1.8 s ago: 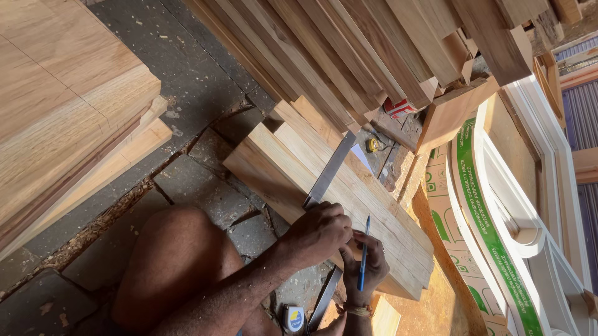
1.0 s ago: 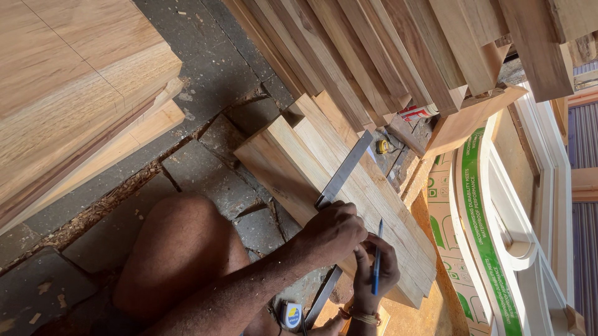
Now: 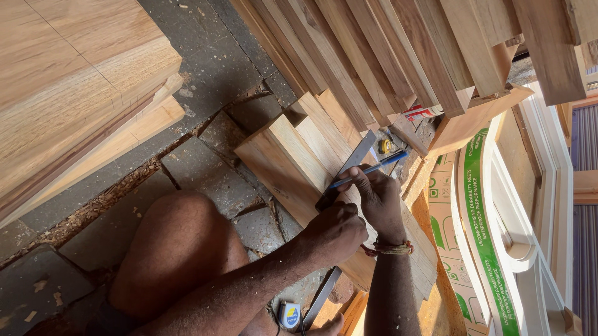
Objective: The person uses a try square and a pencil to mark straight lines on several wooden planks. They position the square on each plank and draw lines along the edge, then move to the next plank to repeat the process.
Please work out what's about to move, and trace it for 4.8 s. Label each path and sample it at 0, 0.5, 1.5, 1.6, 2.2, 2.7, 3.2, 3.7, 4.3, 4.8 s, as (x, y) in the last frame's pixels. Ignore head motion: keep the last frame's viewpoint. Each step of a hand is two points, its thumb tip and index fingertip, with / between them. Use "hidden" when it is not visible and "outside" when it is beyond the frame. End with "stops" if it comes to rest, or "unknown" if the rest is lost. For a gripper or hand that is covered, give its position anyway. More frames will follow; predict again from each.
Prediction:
metal try square: (347, 169) (341, 179) (342, 178) (344, 176) (336, 175) (338, 176) (341, 173) (349, 169) (352, 167) (344, 176)
blue pen: (370, 170) (378, 166) (378, 176) (357, 203) (434, 193) (413, 175) (378, 168) (368, 169) (367, 169) (407, 115)
left hand: (356, 237)/(350, 239) (359, 239)/(349, 240) (357, 239)/(347, 239) (367, 228)/(367, 223) (353, 235)/(344, 237) (353, 235)/(342, 237) (358, 235)/(349, 236) (358, 235)/(347, 236) (364, 237)/(354, 236) (363, 237)/(351, 237)
right hand: (353, 170)/(345, 177) (355, 169)/(350, 172) (357, 170)/(355, 165) (340, 201)/(332, 193) (408, 185)/(407, 173) (388, 174)/(382, 168) (359, 171)/(353, 172) (344, 181)/(341, 178) (348, 182)/(344, 180) (387, 122)/(385, 121)

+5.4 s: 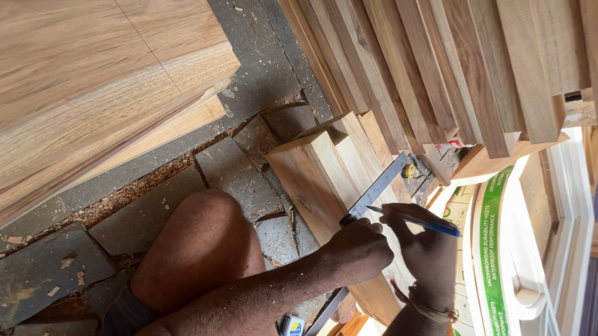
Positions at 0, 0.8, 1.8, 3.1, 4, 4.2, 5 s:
metal try square: (371, 194) (361, 156) (367, 157) (363, 152) (363, 154) (359, 151) (356, 156)
blue pen: (415, 220) (469, 209) (441, 156) (426, 114) (413, 148) (388, 152) (429, 105)
left hand: (374, 255)/(366, 259) (363, 220)/(358, 225) (370, 222)/(360, 221) (371, 219)/(361, 218) (366, 219)/(359, 222) (370, 213)/(362, 218) (360, 221)/(354, 224)
right hand: (387, 215)/(386, 207) (443, 193)/(434, 187) (424, 148)/(409, 145) (395, 120)/(391, 121) (386, 128)/(387, 131) (360, 154)/(359, 151) (407, 105)/(406, 111)

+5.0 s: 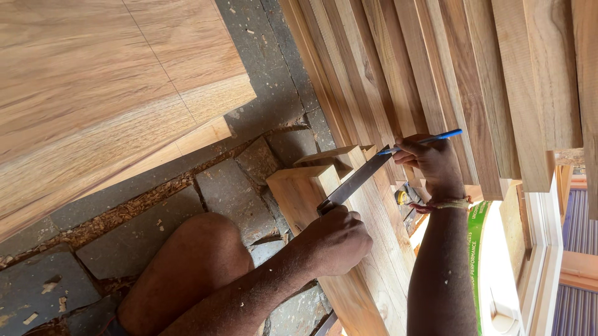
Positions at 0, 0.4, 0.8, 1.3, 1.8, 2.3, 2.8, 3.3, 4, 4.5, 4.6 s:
metal try square: (350, 185) (351, 186) (348, 177) (374, 307) (294, 325) outside outside outside outside outside outside
blue pen: (420, 143) (416, 163) (436, 239) outside outside outside outside outside outside outside outside
wide wooden plank: (335, 275) (335, 275) (335, 275) (335, 275) (335, 275) (335, 275) (397, 271) (398, 283) outside outside outside
left hand: (350, 249)/(344, 251) (349, 247)/(344, 251) (329, 235)/(334, 246) (402, 316)/(424, 292) (333, 291)/(332, 279) (325, 148)/(313, 147) (323, 131)/(300, 112) (333, 135)/(306, 116) (225, 208)/(245, 175) (201, 269)/(217, 253) (183, 281)/(190, 250)
right hand: (400, 141)/(398, 145) (389, 153)/(391, 158) (397, 220)/(396, 207) (354, 329)/(372, 307) outside outside outside outside outside outside outside

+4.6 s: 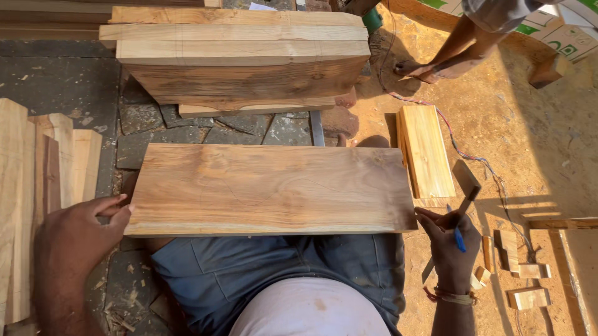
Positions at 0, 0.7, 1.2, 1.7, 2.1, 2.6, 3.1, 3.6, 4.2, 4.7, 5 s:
metal try square: (463, 205) (346, 224) (347, 186) (348, 185) (349, 181) stops
blue pen: (456, 231) (384, 191) (410, 199) (399, 195) (392, 195) (388, 192) (382, 193) (388, 190) (383, 189) (372, 158) (364, 113)
wide wooden plank: (273, 189) (250, 183) (266, 182) (273, 180) (276, 175) (274, 175) (276, 174) (275, 173) (274, 175) (271, 179) (265, 183)
left hand: (124, 217)/(115, 206) (300, 269)/(308, 255) (334, 237)/(335, 228) (333, 241)/(336, 227) (333, 239)/(335, 226) (333, 238)/(335, 225) (333, 238)/(336, 225) (331, 235)/(336, 223) stops
right hand: (422, 214)/(438, 222) (360, 197)/(367, 186) (406, 193)/(381, 195) (381, 205)/(378, 209) (373, 205)/(371, 205) (371, 203)/(370, 203) (367, 206)/(369, 206) (370, 203)/(370, 202) (366, 206)/(369, 205) (357, 174)/(360, 173) (347, 126)/(350, 127)

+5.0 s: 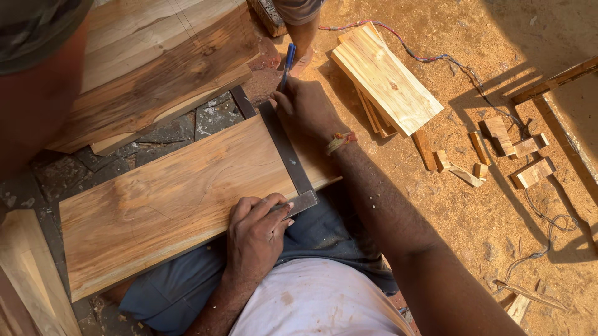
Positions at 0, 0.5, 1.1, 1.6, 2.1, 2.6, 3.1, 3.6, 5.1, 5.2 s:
metal try square: (289, 157) (287, 156) (283, 156) (281, 155) (282, 154) (281, 154) (281, 152) (278, 152) (176, 207) (177, 198)
blue pen: (286, 71) (301, 96) (327, 166) (349, 150) (332, 154) (329, 158) (327, 158) (335, 174) (290, 180) (296, 170)
left hand: (292, 224)/(291, 205) (291, 221)/(289, 205) (287, 216)/(285, 201) (284, 219)/(284, 203) (285, 218)/(284, 205) (284, 218)/(283, 206) (284, 216)/(284, 205) (284, 214)/(283, 203) (248, 233)/(241, 231) (249, 223)/(246, 223)
right hand: (272, 94)/(279, 93) (282, 108)/(284, 105) (307, 171)/(310, 170) (322, 159)/(317, 159) (319, 177)/(315, 177) (317, 180)/(313, 180) (316, 180)/(313, 179) (317, 189)/(312, 183) (281, 199)/(275, 187) (289, 193)/(283, 181)

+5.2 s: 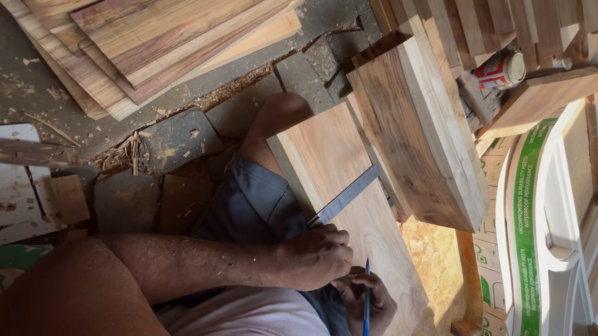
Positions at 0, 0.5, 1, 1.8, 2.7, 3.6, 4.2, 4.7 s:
metal try square: (341, 200) (338, 196) (344, 189) (342, 190) (339, 194) (341, 186) (342, 187) (333, 200)
blue pen: (366, 297) (411, 239) (353, 195) (349, 195) (364, 197) (351, 194) (355, 198) (395, 158)
wide wooden plank: (354, 222) (346, 219) (344, 220) (342, 220) (342, 221) (343, 221) (345, 223) (347, 225)
left hand: (339, 279)/(332, 271) (329, 263)/(340, 266) (331, 265)/(335, 267) (334, 267)/(329, 263) (335, 269)/(332, 269) (328, 265)/(327, 264) (333, 264)/(330, 261) (331, 264)/(328, 259)
right hand: (335, 285)/(350, 283) (385, 225)/(375, 210) (327, 202)/(321, 204) (323, 202)/(320, 205) (336, 203)/(330, 204) (325, 203)/(318, 203) (325, 205)/(322, 202) (375, 164)/(369, 162)

